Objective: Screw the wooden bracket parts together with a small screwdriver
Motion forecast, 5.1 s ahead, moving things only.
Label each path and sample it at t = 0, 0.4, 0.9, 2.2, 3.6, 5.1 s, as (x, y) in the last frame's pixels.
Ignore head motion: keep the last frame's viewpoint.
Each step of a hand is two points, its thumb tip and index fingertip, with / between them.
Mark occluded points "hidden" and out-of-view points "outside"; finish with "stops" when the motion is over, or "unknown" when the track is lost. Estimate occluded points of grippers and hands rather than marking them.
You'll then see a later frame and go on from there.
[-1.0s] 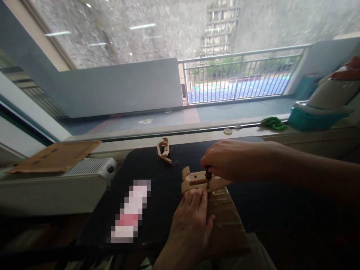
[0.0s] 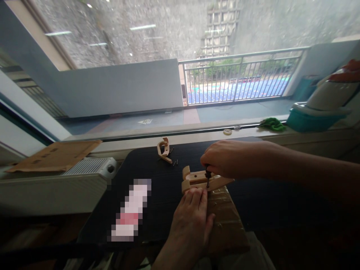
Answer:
right hand: (212, 169)/(217, 173) (219, 170)/(218, 175) (217, 168)/(218, 172) (213, 169)/(216, 174) (214, 169)/(217, 174) (217, 172)/(216, 176)

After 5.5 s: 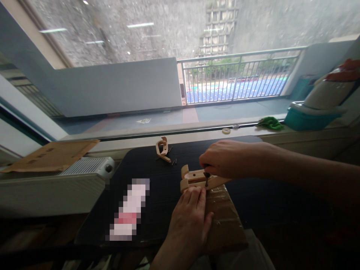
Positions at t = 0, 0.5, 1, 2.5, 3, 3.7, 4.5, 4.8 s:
right hand: (208, 169)/(213, 172) (214, 168)/(215, 173) (213, 168)/(216, 171) (214, 164)/(220, 169) (220, 169)/(216, 174) (215, 170)/(213, 172) (213, 167)/(215, 172) (219, 170)/(218, 176)

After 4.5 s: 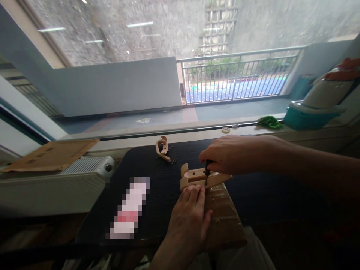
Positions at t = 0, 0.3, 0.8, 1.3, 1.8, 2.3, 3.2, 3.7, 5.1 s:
small black screwdriver: (207, 172) (207, 173) (205, 179) (207, 176) stops
right hand: (212, 165)/(215, 170) (218, 169)/(217, 174) (204, 172)/(203, 173) (206, 167)/(204, 170) (214, 169)/(205, 170) (209, 166)/(208, 171) (206, 166)/(207, 171) (211, 166)/(210, 171) (208, 169)/(207, 169)

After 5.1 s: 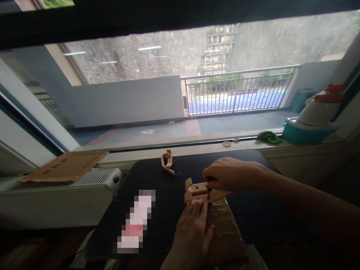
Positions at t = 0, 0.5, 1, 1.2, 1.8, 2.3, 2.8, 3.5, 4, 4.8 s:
right hand: (211, 184)/(210, 183) (212, 181)/(214, 186) (216, 184)/(215, 188) (214, 183)/(214, 186) (216, 183)/(216, 188) (211, 181)/(214, 186) (215, 182)/(215, 187) (214, 182)/(214, 188) (210, 181)/(215, 186) (212, 179)/(217, 183)

